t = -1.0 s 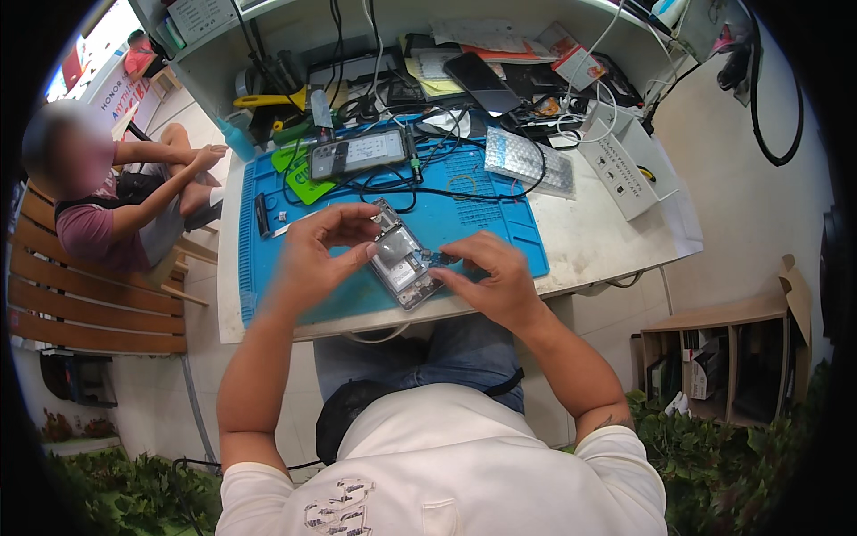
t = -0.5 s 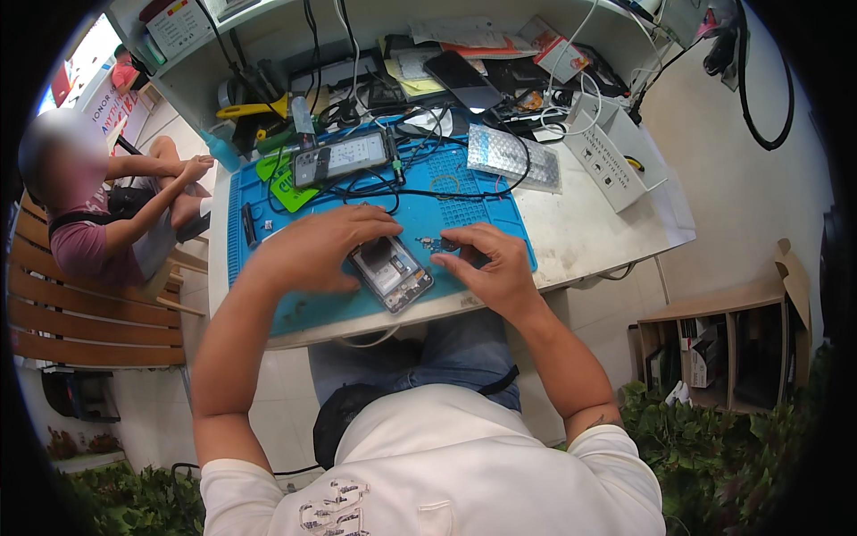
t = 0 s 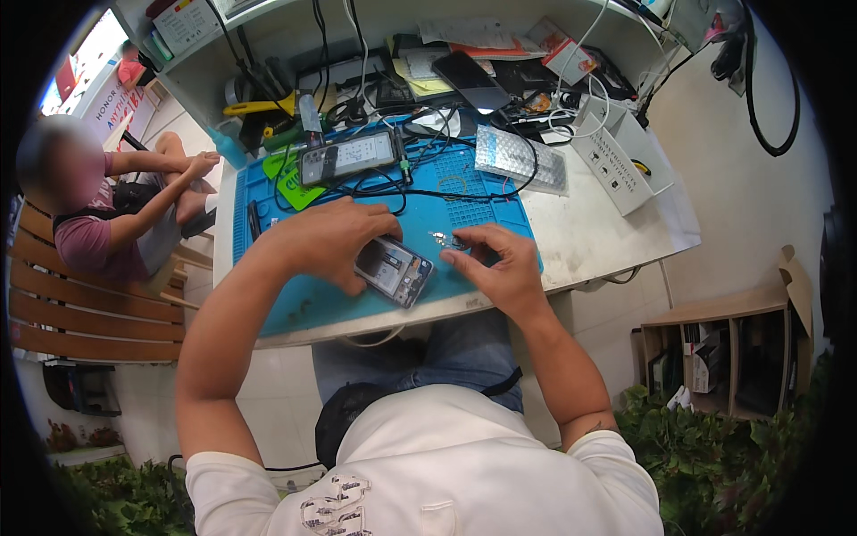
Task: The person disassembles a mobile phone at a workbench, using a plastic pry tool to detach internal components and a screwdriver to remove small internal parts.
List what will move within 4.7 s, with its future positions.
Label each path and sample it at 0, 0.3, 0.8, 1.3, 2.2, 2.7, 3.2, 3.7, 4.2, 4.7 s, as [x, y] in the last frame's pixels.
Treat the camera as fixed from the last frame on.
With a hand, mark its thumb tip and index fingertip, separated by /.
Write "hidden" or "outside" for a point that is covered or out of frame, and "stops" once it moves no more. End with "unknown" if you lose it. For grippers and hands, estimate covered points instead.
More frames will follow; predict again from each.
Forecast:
opened phone chassis: [387, 268] [351, 231] [333, 157] [323, 162] stops
small blue circuit board: [449, 241] [447, 240] [443, 245] [433, 244] [419, 249] [423, 252] [417, 249] stops
left hand: [351, 289]/[390, 241] [338, 265]/[359, 197] [328, 186]/[330, 136] [393, 223]/[388, 198] [403, 257]/[400, 241] [407, 251]/[408, 245] [392, 240]/[408, 238] stops
right hand: [445, 259]/[452, 236] [444, 257]/[453, 233] [441, 262]/[447, 236] [430, 261]/[439, 237] [423, 256]/[423, 247] [421, 264]/[422, 243] stops

